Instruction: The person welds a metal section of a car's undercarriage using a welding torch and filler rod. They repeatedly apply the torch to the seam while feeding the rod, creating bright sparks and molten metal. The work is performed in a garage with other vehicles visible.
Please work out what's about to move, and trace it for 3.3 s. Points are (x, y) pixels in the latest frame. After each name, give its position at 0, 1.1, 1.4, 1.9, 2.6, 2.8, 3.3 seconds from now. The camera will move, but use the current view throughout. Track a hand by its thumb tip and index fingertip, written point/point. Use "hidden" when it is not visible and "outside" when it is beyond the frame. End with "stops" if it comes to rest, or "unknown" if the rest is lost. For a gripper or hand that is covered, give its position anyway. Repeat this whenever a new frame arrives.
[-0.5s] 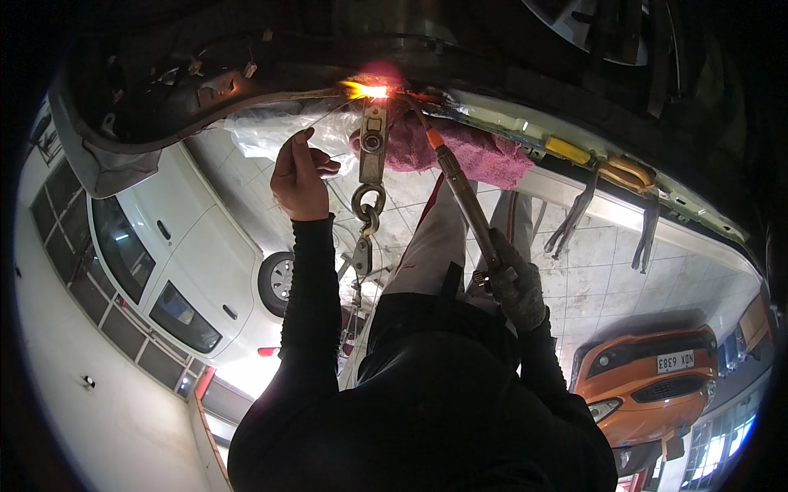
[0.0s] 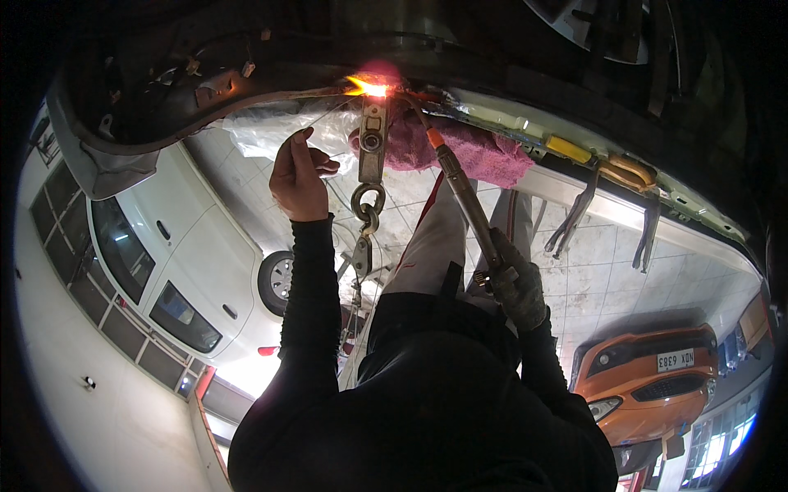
gas welding torch with orange collar: (457, 181) (457, 184) (458, 180) (457, 180) (456, 179) (458, 180) (533, 204)
left hand: (298, 137)/(311, 130) (297, 141)/(311, 134) (298, 136)/(311, 130) (299, 135)/(312, 129) (294, 136)/(308, 129) (292, 140)/(306, 130) (431, 282)/(435, 269)
right hand: (493, 270)/(496, 233) (504, 268)/(494, 234) (505, 261)/(496, 229) (501, 261)/(495, 229) (494, 267)/(495, 231) (494, 270)/(497, 231) (520, 339)/(551, 281)

